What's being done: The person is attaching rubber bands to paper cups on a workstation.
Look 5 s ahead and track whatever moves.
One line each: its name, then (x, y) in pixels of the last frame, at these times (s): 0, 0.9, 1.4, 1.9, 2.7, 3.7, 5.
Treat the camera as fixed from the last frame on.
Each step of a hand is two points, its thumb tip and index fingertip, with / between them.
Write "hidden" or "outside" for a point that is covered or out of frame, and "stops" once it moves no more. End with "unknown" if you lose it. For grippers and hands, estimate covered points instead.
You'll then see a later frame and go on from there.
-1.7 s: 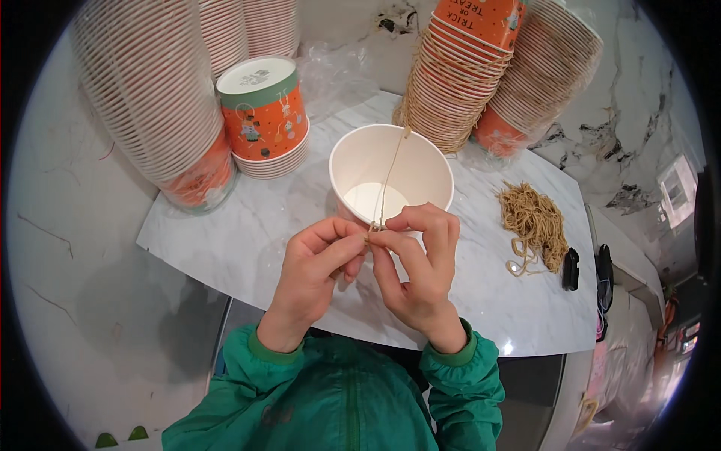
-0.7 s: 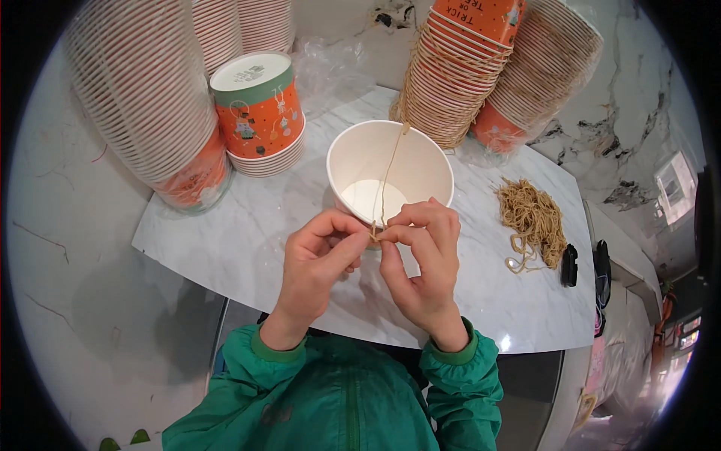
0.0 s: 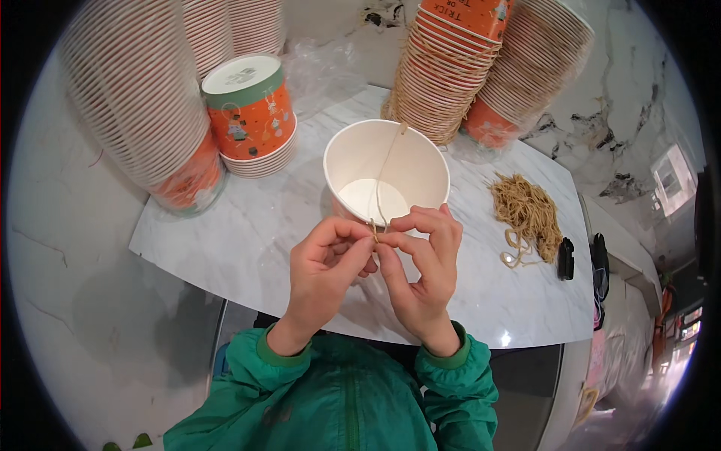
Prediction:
tan twine strand: (379, 201) (390, 208) (391, 206) (384, 206) (379, 201) (397, 190) (383, 212)
left hand: (364, 240)/(365, 234) (361, 245)/(366, 247) (373, 237)/(373, 241) (351, 226)/(350, 224) (343, 215)/(345, 214) (361, 240)/(365, 218) (321, 207)/(336, 186)
right hand: (379, 251)/(384, 239) (380, 262)/(382, 255) (378, 259)/(382, 251) (371, 255)/(373, 248) (355, 262)/(359, 255) (397, 230)/(394, 211) (435, 218)/(433, 208)

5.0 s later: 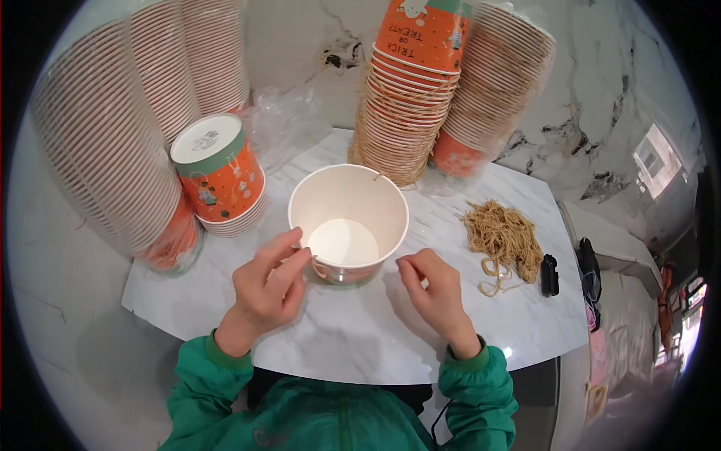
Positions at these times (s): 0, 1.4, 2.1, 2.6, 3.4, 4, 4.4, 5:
orange Halloween paper bucket: (347, 222) outside (427, 34) stops
tan twine strand: (355, 266) (421, 42) (414, 79) hidden hidden hidden hidden hidden
orange Halloween paper bucket: (219, 168) (219, 168) (219, 168) (219, 168) (267, 180) (290, 192) (288, 190) (278, 185)
short stack of orange paper buckets: (234, 222) (234, 222) (234, 222) (234, 222) (282, 232) (300, 250) (296, 249) (289, 247)
left hand: (294, 268)/(305, 250) (261, 253)/(252, 233) (265, 251)/(256, 229) (258, 240)/(252, 222) (278, 148)/(270, 146) (308, 157)/(300, 156) (306, 162)/(297, 161) (293, 149)/(285, 150)
right hand: (408, 265)/(405, 256) (468, 19)/(461, 24) (451, 79)/(444, 84) (376, 244)/(376, 245) (368, 297)/(363, 290) (345, 275)/(328, 242) (339, 272)/(320, 243) (328, 269)/(310, 240)

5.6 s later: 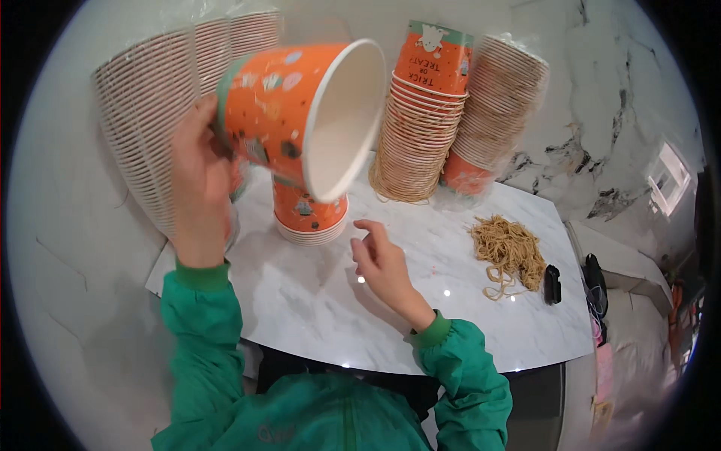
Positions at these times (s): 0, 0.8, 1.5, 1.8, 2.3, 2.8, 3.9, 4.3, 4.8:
orange Halloween paper bucket: (299, 117) (404, 258) (427, 266) (392, 242) stops
tan twine strand: hidden hidden hidden hidden hidden (449, 304) (430, 320) (426, 322) (450, 321)
left hand: (204, 102)/(217, 92) (339, 247)/(340, 245) (387, 310)/(403, 293) (360, 283)/(373, 265) (387, 333)/(404, 311) (386, 337)/(395, 329) (352, 331)/(357, 326) (349, 331)/(354, 325) (351, 274)/(369, 260)
right hand: (357, 245)/(354, 226) (410, 306)/(422, 285) (514, 304)/(513, 299) (531, 297)/(529, 288) (490, 316)/(492, 311) (415, 333)/(412, 318) (366, 337)/(365, 322) (359, 336)/(360, 322) (392, 311)/(395, 309)

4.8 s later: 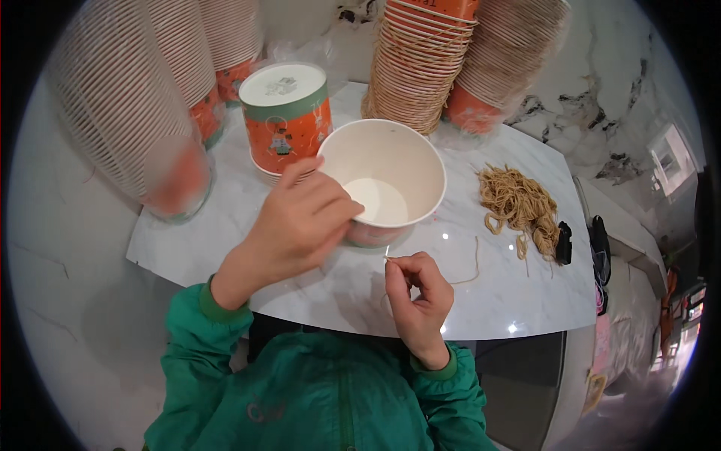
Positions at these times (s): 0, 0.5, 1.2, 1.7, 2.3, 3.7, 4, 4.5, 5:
orange Halloween paper bucket: (381, 182) (364, 186) (361, 184) (353, 179) (345, 181) (349, 175) (350, 175) (348, 177) (341, 178)
tan twine strand: (455, 283) (464, 284) (456, 285) (397, 231) (384, 248) (374, 266) (378, 251) (363, 249) (351, 251)
left hand: (338, 225)/(358, 208) (374, 241)/(393, 225) (385, 217)/(394, 211) (365, 199)/(365, 194) (356, 274)/(358, 268) (358, 253)/(352, 251) (363, 256)/(360, 255) (349, 258)/(345, 255) (341, 271)/(339, 264)
right hand: (387, 268)/(390, 266) (401, 244)/(405, 244) (394, 235)/(398, 236) (399, 243)/(381, 237) (368, 270)/(361, 256) (389, 272)/(395, 265) (375, 276)/(381, 264) (362, 269)/(364, 259) (350, 262)/(351, 258)

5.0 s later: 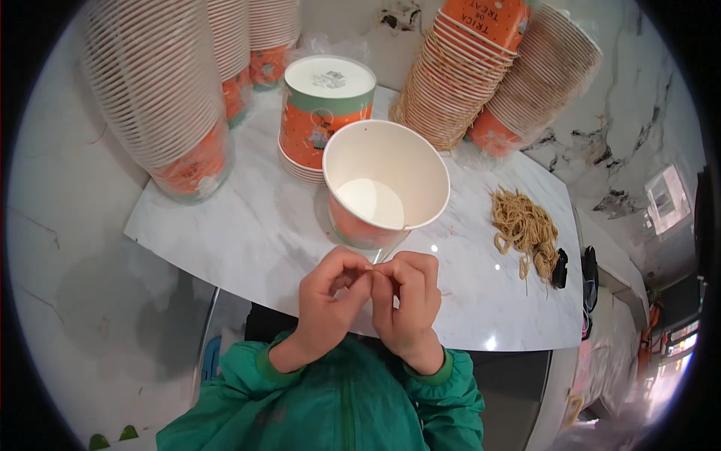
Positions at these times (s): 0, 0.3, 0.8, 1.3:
tan twine strand: (383, 256) (364, 247) (368, 251) (375, 254)
left hand: (368, 274)/(367, 268) (354, 265)/(357, 257) (353, 260)/(355, 254) (358, 263)/(362, 268)
right hand: (382, 267)/(386, 264) (372, 252)/(373, 246) (378, 258)/(376, 248) (371, 272)/(375, 262)

